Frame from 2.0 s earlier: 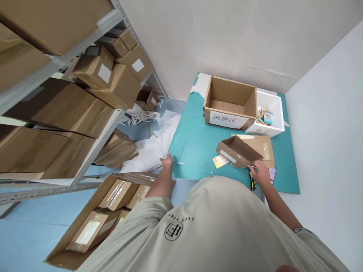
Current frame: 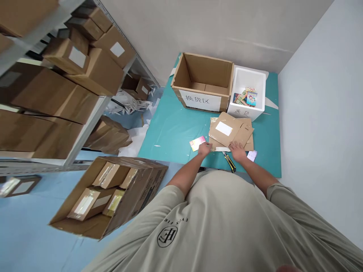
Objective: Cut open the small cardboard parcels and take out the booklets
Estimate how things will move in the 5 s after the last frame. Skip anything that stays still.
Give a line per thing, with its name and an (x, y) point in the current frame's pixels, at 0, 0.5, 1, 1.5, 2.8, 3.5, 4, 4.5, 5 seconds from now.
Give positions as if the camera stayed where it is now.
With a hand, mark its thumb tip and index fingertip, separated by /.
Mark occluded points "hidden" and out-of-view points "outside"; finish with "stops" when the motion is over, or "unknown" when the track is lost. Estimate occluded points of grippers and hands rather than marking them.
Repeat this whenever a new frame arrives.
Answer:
small cardboard box with white label, flattened: (230, 131) (240, 131) stops
yellow and pink booklet: (197, 143) (202, 142) (199, 146) (179, 128) (213, 125) (244, 137) (239, 144) (240, 157) (244, 158)
left hand: (213, 144)/(212, 145) (204, 150)/(203, 141) (203, 145)/(203, 144) (191, 135)/(193, 135) (223, 141)/(209, 117) (229, 137)/(221, 121) (235, 151)/(229, 142) (225, 144)/(209, 152) (225, 147)/(215, 141)
right hand: (231, 154)/(226, 146) (229, 166)/(226, 158) (220, 162)/(218, 158) (195, 137)/(199, 133) (220, 128)/(213, 125) (251, 130)/(231, 128) (247, 135)/(224, 133) (243, 143)/(227, 140) (250, 143)/(233, 139)

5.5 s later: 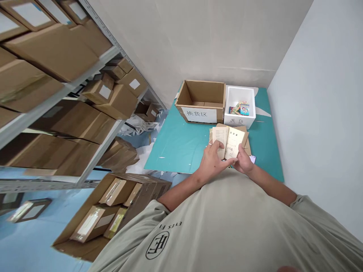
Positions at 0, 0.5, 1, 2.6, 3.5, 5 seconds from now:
yellow and pink booklet: (228, 142) (228, 140) (225, 138) (217, 135) stops
left hand: (234, 158)/(222, 150) (221, 146)/(216, 151) (213, 139)/(203, 148) (197, 132)/(196, 144) (196, 131)/(194, 144) (216, 159)/(220, 146)
right hand: (235, 138)/(218, 136) (235, 136)/(221, 137) (237, 137)/(227, 135) (231, 131)/(222, 131) (231, 131)/(221, 131) (214, 139)/(215, 135)

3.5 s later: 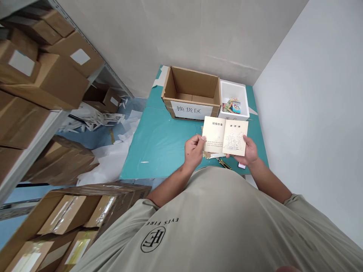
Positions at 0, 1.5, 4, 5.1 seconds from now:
small cardboard box with white label, flattened: (240, 131) (240, 131) (222, 140) (216, 136)
left hand: (207, 135)/(200, 147) (226, 162)/(228, 148) (212, 145)/(204, 139) (203, 140)/(197, 137)
right hand: (240, 133)/(228, 132) (221, 141)/(218, 136) (237, 149)/(244, 145) (231, 144)/(235, 142)

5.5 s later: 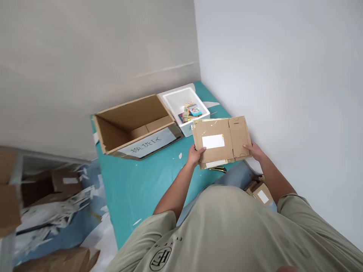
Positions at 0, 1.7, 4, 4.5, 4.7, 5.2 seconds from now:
small cardboard box with white label, flattened: (222, 141) (273, 202) hidden hidden hidden hidden
stack of flattened cardboard: (218, 162) (260, 214) hidden hidden hidden hidden
left hand: (207, 147)/(200, 145) (207, 190)/(204, 195) unknown
right hand: (241, 146)/(244, 142) (265, 218)/(268, 213) (236, 148)/(236, 144) (233, 153)/(233, 150) (234, 152)/(233, 150) (214, 160)/(212, 159)

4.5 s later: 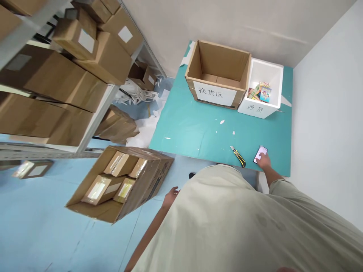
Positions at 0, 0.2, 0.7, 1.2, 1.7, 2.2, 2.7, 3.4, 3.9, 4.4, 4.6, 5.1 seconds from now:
taped parcel with white top label: (99, 190) (99, 190) (99, 190) (99, 190) (99, 190) (99, 190) (99, 190) (113, 191) (106, 196) (92, 180) (118, 151) (183, 128)
parcel with clear tape: (118, 164) (118, 164) (118, 164) (118, 164) (118, 164) (118, 164) (118, 164) (131, 163) (121, 165) (119, 147) (157, 133) (206, 129)
left hand: (179, 193)/(180, 188) (180, 195)/(180, 192) (183, 196)/(182, 196) (171, 211)/(170, 210) (155, 225)/(156, 225) (119, 204)/(112, 206) (116, 193)/(102, 189) (126, 192)/(110, 183) (120, 194)/(102, 187) (104, 181)/(78, 182) (128, 153)/(106, 149) (188, 130)/(178, 119)
right hand: (257, 159)/(258, 156) (258, 158)/(259, 156) (239, 149)/(237, 146) (212, 146)/(211, 143) (176, 151)/(173, 148) (141, 151)/(132, 147) (137, 161)/(125, 157) (146, 159)/(129, 156) (139, 159)/(120, 157) (137, 156)/(132, 135) (158, 143)/(173, 128) (192, 139)/(211, 133)

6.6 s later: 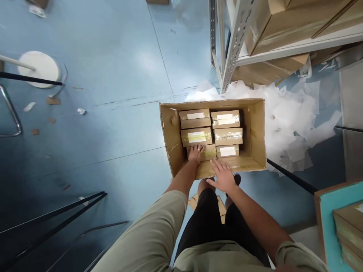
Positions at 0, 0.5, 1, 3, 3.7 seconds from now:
parcel with yellowish tape: (202, 153) (202, 152) (202, 151) outside outside
left hand: (202, 156)/(205, 145) (205, 160)/(211, 149) (207, 157)/(210, 145) outside (318, 258)/(339, 246)

